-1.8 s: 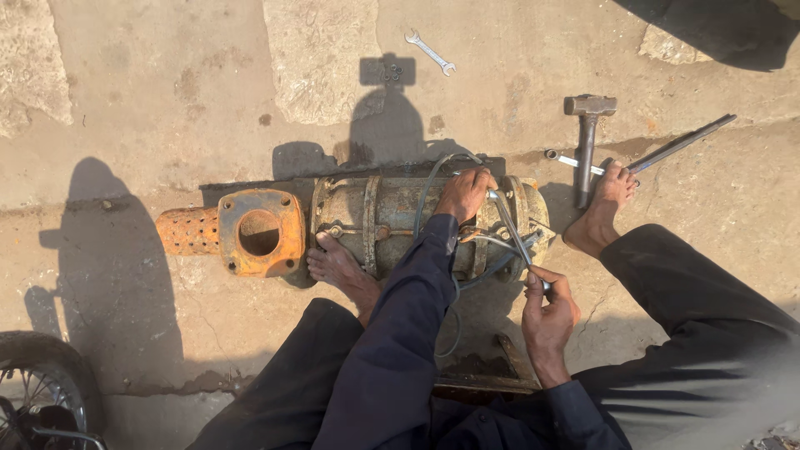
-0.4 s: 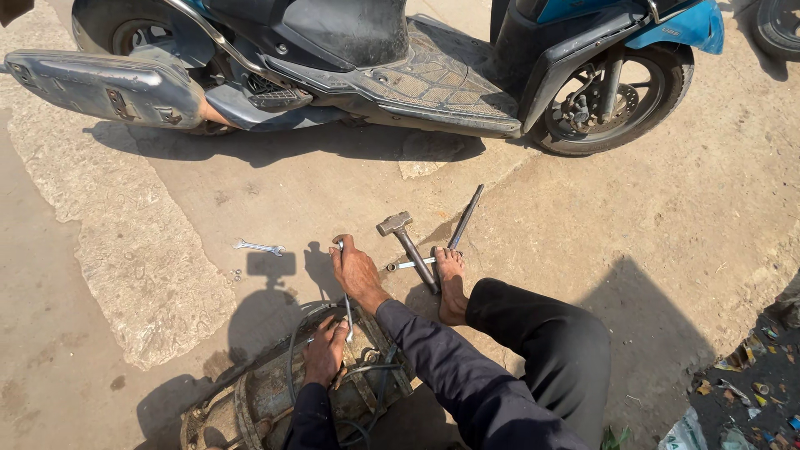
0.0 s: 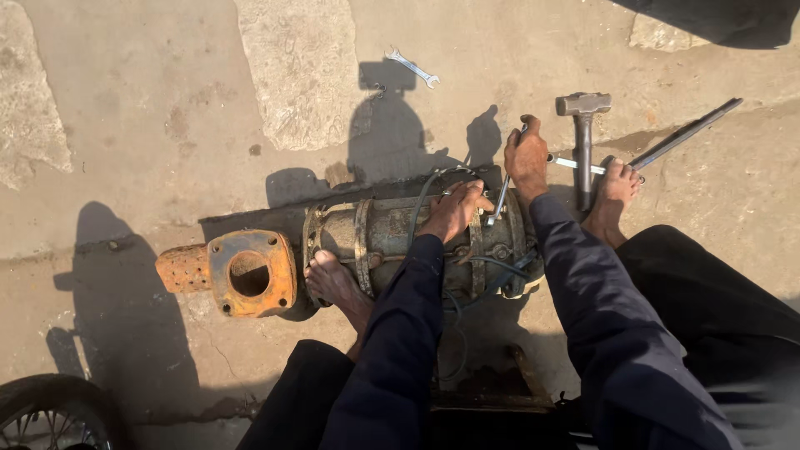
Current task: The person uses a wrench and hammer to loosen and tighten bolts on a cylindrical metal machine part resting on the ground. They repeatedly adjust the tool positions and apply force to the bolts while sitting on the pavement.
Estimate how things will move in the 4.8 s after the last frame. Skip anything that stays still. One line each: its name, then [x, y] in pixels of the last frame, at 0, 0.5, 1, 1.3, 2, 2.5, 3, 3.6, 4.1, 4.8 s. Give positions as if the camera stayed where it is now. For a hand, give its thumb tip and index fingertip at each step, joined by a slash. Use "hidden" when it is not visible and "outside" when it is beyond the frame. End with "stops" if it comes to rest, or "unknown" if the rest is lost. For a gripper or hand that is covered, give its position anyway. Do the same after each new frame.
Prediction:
long silver ring wrench: [508, 177] [504, 167] [488, 166] [487, 160] [496, 156] [502, 261] [540, 213] [494, 151] [507, 151] [515, 196]
right hand: [512, 122]/[525, 106] [504, 117]/[512, 103] [475, 112]/[481, 96] [476, 103]/[482, 88] [498, 106]/[507, 86] [508, 292]/[511, 297] [570, 208]/[587, 194] [485, 96]/[490, 84] [509, 94]/[512, 80] [535, 185]/[545, 177]

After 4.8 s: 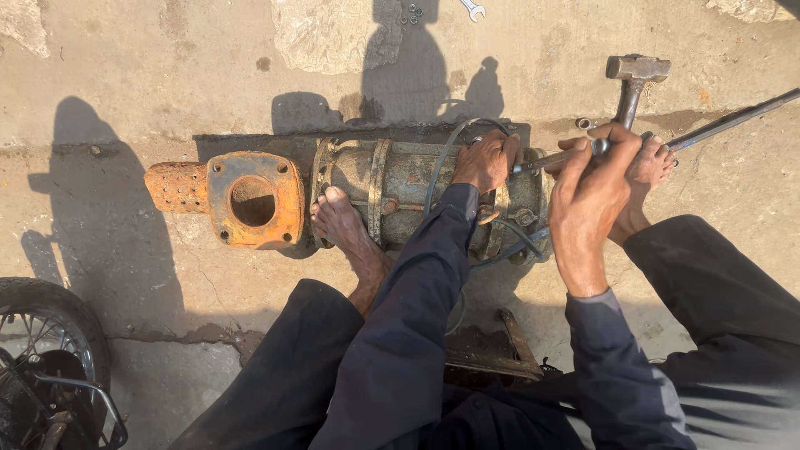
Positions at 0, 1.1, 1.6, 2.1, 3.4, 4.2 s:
long silver ring wrench: [558, 157] [529, 226] [559, 220] [548, 102] [533, 213] [573, 119]
right hand: [584, 149]/[597, 141] [529, 274]/[534, 264] [594, 260]/[594, 249] [565, 41]/[577, 23] [537, 243]/[546, 242] [620, 64]/[637, 48]

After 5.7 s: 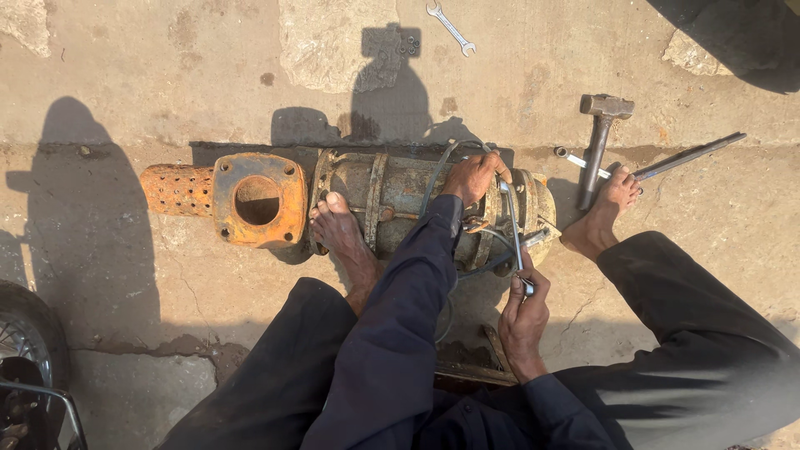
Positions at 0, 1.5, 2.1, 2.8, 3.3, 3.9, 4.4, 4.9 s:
long silver ring wrench: [516, 238] [515, 132] [533, 146] [530, 217] [586, 227] [642, 196] [641, 195] [589, 173]
left hand: [495, 159]/[506, 182] [503, 163]/[501, 185] [501, 166]/[499, 177] [503, 157]/[501, 183] [502, 179]/[498, 167] [483, 167]/[479, 165] [487, 163]/[480, 165] [498, 159]/[487, 160]
right hand: [518, 279]/[523, 276] [511, 77]/[523, 69] [556, 106]/[569, 92] [545, 238]/[553, 239] [619, 255]/[611, 246] [686, 201]/[666, 195] [686, 200]/[661, 197] [647, 140]/[622, 155]

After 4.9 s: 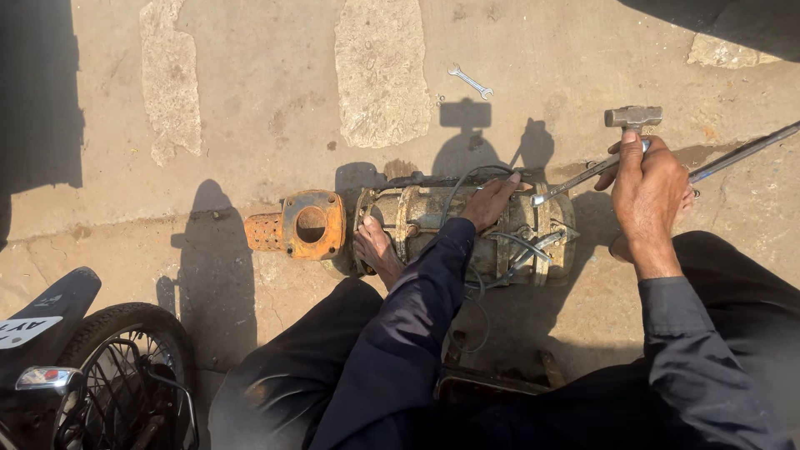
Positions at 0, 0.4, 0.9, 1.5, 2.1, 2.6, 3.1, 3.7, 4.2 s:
long silver ring wrench: [588, 174] [553, 155] [541, 151] [529, 226] [562, 222] [547, 153] [552, 177] [537, 193] [537, 202]
left hand: [517, 179]/[516, 184] [520, 175]/[529, 192] [520, 175]/[529, 196] [516, 176]/[533, 197] [517, 178]/[536, 198] [520, 181]/[533, 199] [521, 186]/[531, 201] [509, 184]/[511, 177] [510, 185]/[513, 179]
right hand: [631, 133]/[618, 153] [573, 99]/[575, 125] [540, 85]/[552, 112] [537, 252]/[538, 247] [591, 235]/[591, 233] [543, 105]/[550, 108] [541, 127]/[550, 137] [516, 160]/[524, 172] [513, 168]/[525, 173]

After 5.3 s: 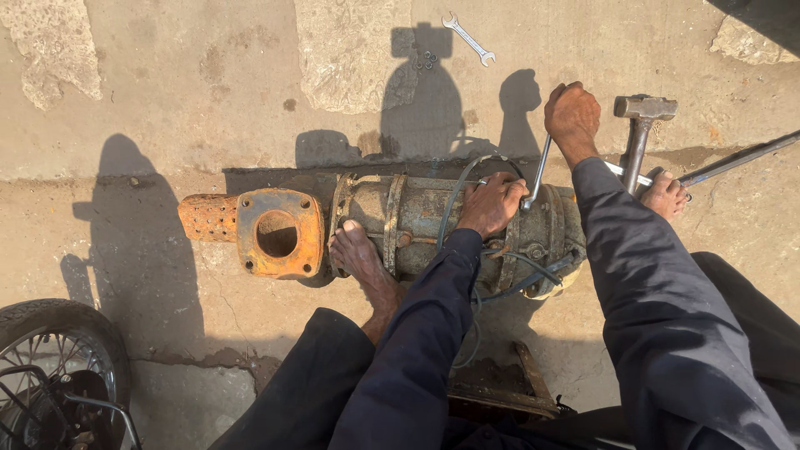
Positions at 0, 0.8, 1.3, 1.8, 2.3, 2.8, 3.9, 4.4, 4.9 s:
long silver ring wrench: [546, 149] [539, 257] [549, 251] [548, 252] [618, 217] [561, 166] hidden [554, 237] [597, 229]
right hand: [555, 78]/[566, 93] [541, 303]/[545, 291] [560, 287]/[564, 281] [559, 300]/[559, 295] [684, 206]/[668, 202] [598, 89]/[598, 114] unknown

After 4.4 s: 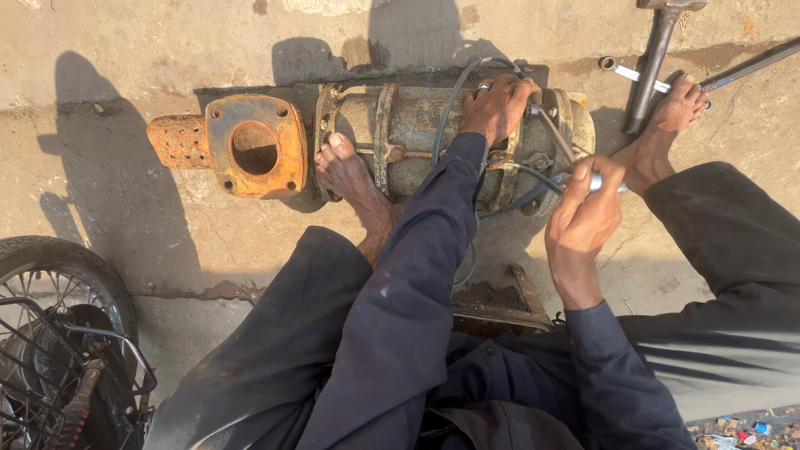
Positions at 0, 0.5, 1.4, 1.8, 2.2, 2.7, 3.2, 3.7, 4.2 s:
long silver ring wrench: [561, 143] [608, 132] [556, 56] [574, 47] [543, 165] [558, 154] [554, 26] [491, 83] [507, 60]
left hand: [525, 86]/[530, 102] [519, 82]/[538, 95] [531, 102]/[533, 111] [535, 100]/[539, 100] [524, 76]/[532, 93] [443, 96]/[474, 100] [448, 101]/[480, 111] [462, 88]/[491, 100] [457, 127]/[485, 132]
right hand: [585, 167]/[583, 168] [685, 123]/[660, 137] outside/[564, 11] outside [547, 201]/[557, 195] [553, 192]/[551, 180] [589, 80]/[573, 71] [534, 119]/[516, 117] [539, 83]/[522, 80]

